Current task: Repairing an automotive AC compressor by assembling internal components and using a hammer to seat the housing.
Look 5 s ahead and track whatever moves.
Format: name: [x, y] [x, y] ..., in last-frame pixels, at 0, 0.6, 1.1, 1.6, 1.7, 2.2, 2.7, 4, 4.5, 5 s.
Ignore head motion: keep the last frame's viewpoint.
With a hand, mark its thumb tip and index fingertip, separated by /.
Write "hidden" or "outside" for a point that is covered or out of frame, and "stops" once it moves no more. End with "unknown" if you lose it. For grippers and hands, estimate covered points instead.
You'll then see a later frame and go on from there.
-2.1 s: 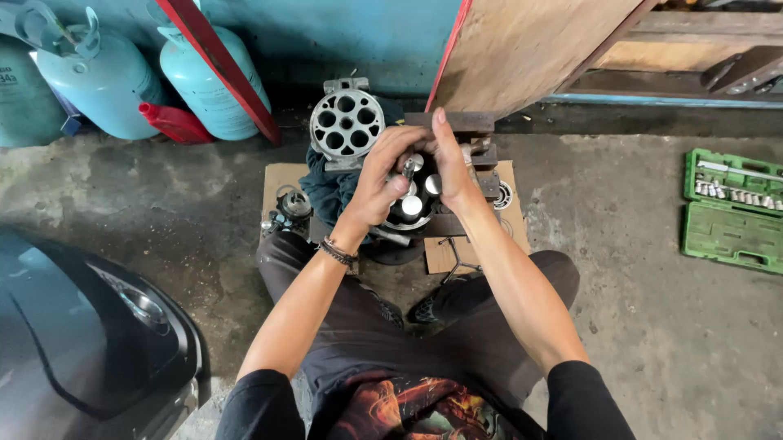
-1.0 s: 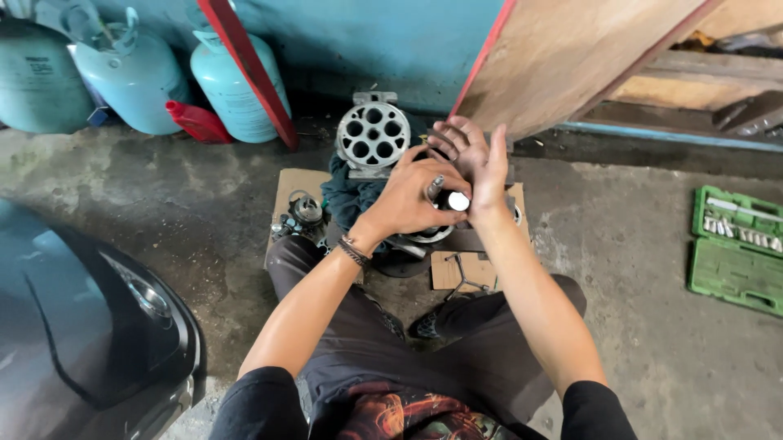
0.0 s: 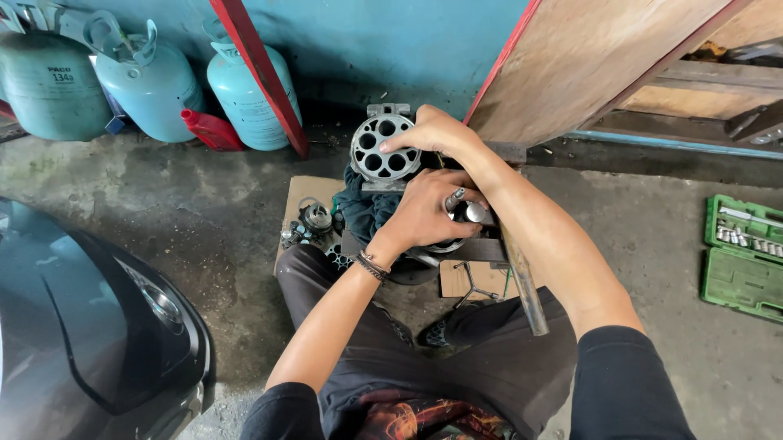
silver five-bore compressor housing: [385, 148] [390, 152] [396, 122] [483, 115] [484, 148] [481, 180] [480, 178] [481, 182] stops
piston and shaft assembly: [456, 214] [460, 213] [459, 212] [442, 216] [442, 216] [452, 226] [463, 238] [490, 182] [503, 183] [506, 185]
left hand: [480, 229]/[483, 208] [482, 236]/[481, 210] [474, 228]/[480, 206] [402, 179]/[429, 127] [389, 176]/[421, 129] [477, 249]/[435, 129] [469, 244]/[440, 143] [467, 246]/[439, 143] [473, 241]/[443, 142] [449, 218]/[441, 144]
right hand: [377, 156]/[411, 133] [386, 156]/[422, 116] [398, 125]/[430, 80] [504, 115]/[516, 70] [502, 147]/[501, 117] [458, 181]/[511, 136] [477, 172]/[509, 148] [482, 178]/[488, 165] [478, 176]/[483, 170] [486, 181]/[490, 170]

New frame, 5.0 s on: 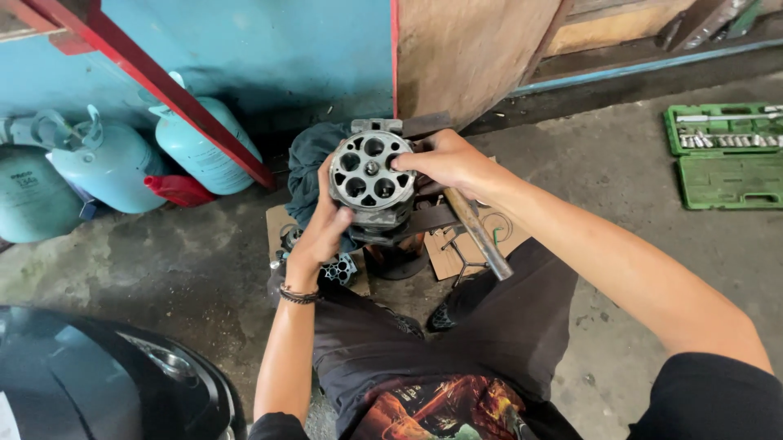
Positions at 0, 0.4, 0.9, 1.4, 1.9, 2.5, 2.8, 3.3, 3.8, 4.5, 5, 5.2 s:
silver five-bore compressor housing: [372, 172] [370, 173] [370, 173] [361, 172] [356, 169] [357, 171] [356, 171] [357, 173] [356, 171] [358, 175] stops
wooden-handled claw hammer: [466, 214] [466, 214] [466, 214] [444, 198] [479, 193] [431, 248] [441, 242] [446, 241] [433, 241] [420, 240] [456, 208] [453, 201]
left hand: [351, 212]/[340, 146] [372, 209]/[336, 153] [371, 204]/[338, 149] [375, 211]/[333, 153] [377, 222]/[327, 151] [378, 225]/[323, 141] [376, 224]/[322, 142] [376, 221]/[324, 141] [376, 220]/[324, 142] [378, 225]/[328, 145] [373, 232]/[330, 144] [371, 235]/[333, 141]
right hand: [392, 168]/[404, 156] [387, 161]/[402, 163] [384, 162]/[399, 163] [441, 213]/[465, 196] [482, 209]/[477, 200] [445, 256]/[421, 253] [451, 252]/[429, 250] [456, 248]/[434, 251] [441, 249]/[422, 253] [424, 250]/[408, 252] [455, 217]/[448, 225] [447, 212]/[455, 207]

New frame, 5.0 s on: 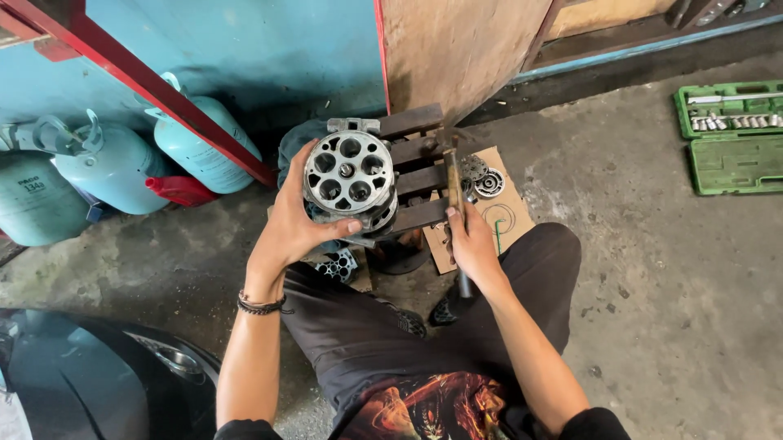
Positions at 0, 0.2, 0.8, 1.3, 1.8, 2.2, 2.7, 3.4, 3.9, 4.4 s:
silver five-bore compressor housing: [349, 174] [349, 176] [350, 178] [351, 179] [354, 181] [356, 180] [369, 187] [379, 219] [391, 214] [396, 217]
wooden-handled claw hammer: [455, 199] [451, 192] [439, 200] [436, 194] [431, 181] stops
piston and shaft assembly: [347, 170] [347, 170] [347, 170] [347, 170] [347, 175] [343, 169] [343, 162] [345, 187] [358, 183] [364, 180]
left hand: [364, 228]/[318, 139] [362, 231]/[322, 136] [352, 232]/[326, 138] [355, 232]/[326, 140] [364, 236]/[332, 143] [365, 233]/[330, 141] [363, 177]/[340, 161] [360, 229]/[340, 183] [376, 231]/[346, 187] [383, 233]/[345, 189]
right hand: [454, 209]/[447, 217] [444, 204]/[453, 199] [437, 221]/[452, 210] [422, 195]/[438, 179] [378, 181]/[394, 194] [381, 178]/[397, 191] [399, 191]/[413, 198] [417, 226]/[416, 212] [431, 212]/[425, 203] [439, 212]/[428, 202]

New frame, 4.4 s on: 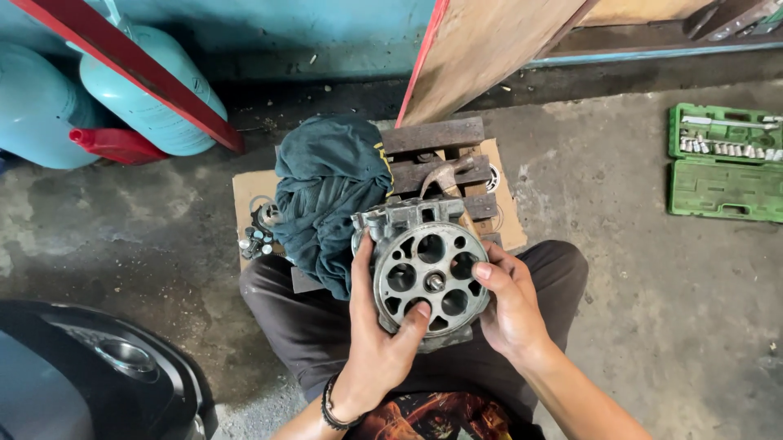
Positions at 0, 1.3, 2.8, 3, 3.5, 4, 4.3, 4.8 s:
silver five-bore compressor housing: [429, 276] [416, 279] [417, 265] [414, 263] [408, 257] [403, 259] stops
wooden-handled claw hammer: [465, 220] [465, 220] [513, 232] [543, 256] [502, 297] [502, 294] [523, 282] [520, 287]
piston and shaft assembly: [434, 282] [401, 262] [379, 244] stops
left hand: [423, 310]/[369, 238] [373, 316]/[324, 228] [421, 214]/[438, 220] [422, 214]/[438, 217] [437, 209]/[414, 210] [435, 215]/[397, 219] [440, 217]/[398, 217] [433, 218]/[399, 213]
right hand: [480, 271]/[460, 246] [462, 267]/[449, 254] [519, 265]/[529, 244] [549, 287]/[521, 287] [516, 313]/[494, 327] [515, 312]/[492, 322] [539, 299]/[508, 306] [534, 306]/[506, 312]

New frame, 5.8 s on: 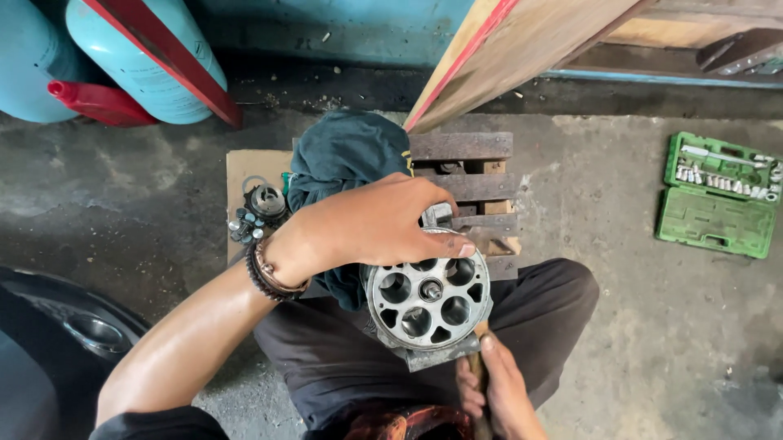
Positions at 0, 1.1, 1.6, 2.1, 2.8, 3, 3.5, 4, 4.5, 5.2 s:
silver five-bore compressor housing: [428, 287] [426, 284] [424, 281] [418, 281] [413, 277] [413, 277] [412, 276] [407, 276] [404, 283] [410, 285]
wooden-handled claw hammer: [481, 328] [527, 313] [508, 316] [513, 315] [474, 313] [470, 313] [469, 310] [499, 303] [489, 307] [498, 308]
left hand: [469, 250]/[438, 219] [467, 244]/[439, 215] [459, 240]/[435, 209] [466, 242]/[428, 226] [464, 239]/[423, 222] [461, 240]/[421, 223] [462, 238]/[417, 221] [456, 238]/[414, 219] [447, 235]/[419, 234] [454, 237]/[417, 224]
right hand: [488, 335]/[466, 357] [534, 334]/[507, 336] [514, 339]/[486, 341] [519, 339]/[493, 339] [477, 326]/[455, 343] [473, 328]/[454, 343] [471, 329]/[452, 344] [501, 327]/[478, 333] [496, 332]/[474, 341] [503, 328]/[480, 334]

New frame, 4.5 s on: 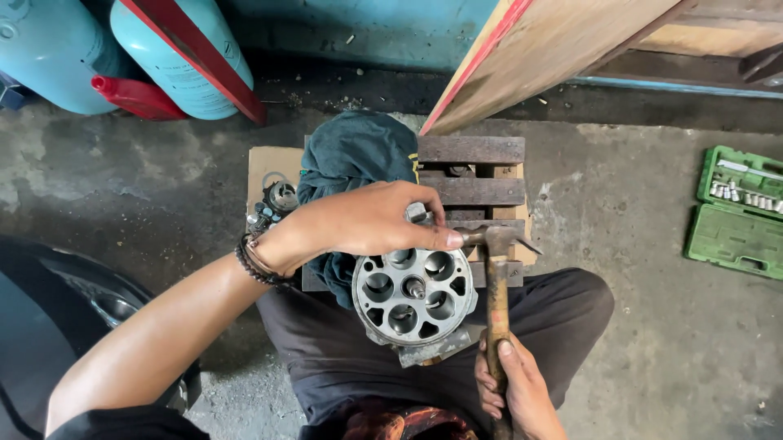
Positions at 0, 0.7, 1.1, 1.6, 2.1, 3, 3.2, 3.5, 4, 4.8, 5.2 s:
silver five-bore compressor housing: [412, 286] [419, 288] [415, 288] [404, 293] [399, 275] [396, 287] [402, 293] [406, 292] [407, 285] stops
wooden-handled claw hammer: [498, 315] [507, 317] [497, 317] [541, 284] [487, 258] [401, 268] stops
left hand: [457, 241]/[430, 239] [464, 242]/[428, 229] [454, 243]/[425, 224] [392, 315]/[369, 192] [422, 323]/[349, 215] [382, 336]/[346, 256] [381, 346]/[353, 256] [379, 340]/[355, 255] [397, 367]/[322, 265] [402, 343]/[360, 252] [397, 343]/[362, 253]
right hand: [504, 342]/[482, 350] [511, 338]/[488, 343] [504, 340]/[481, 347] [539, 311]/[520, 302] [495, 283]/[513, 257] [406, 332]/[411, 236] [418, 319]/[416, 247] [423, 317]/[415, 244] [440, 287]/[436, 218] [440, 336]/[454, 245] [439, 328]/[456, 248]

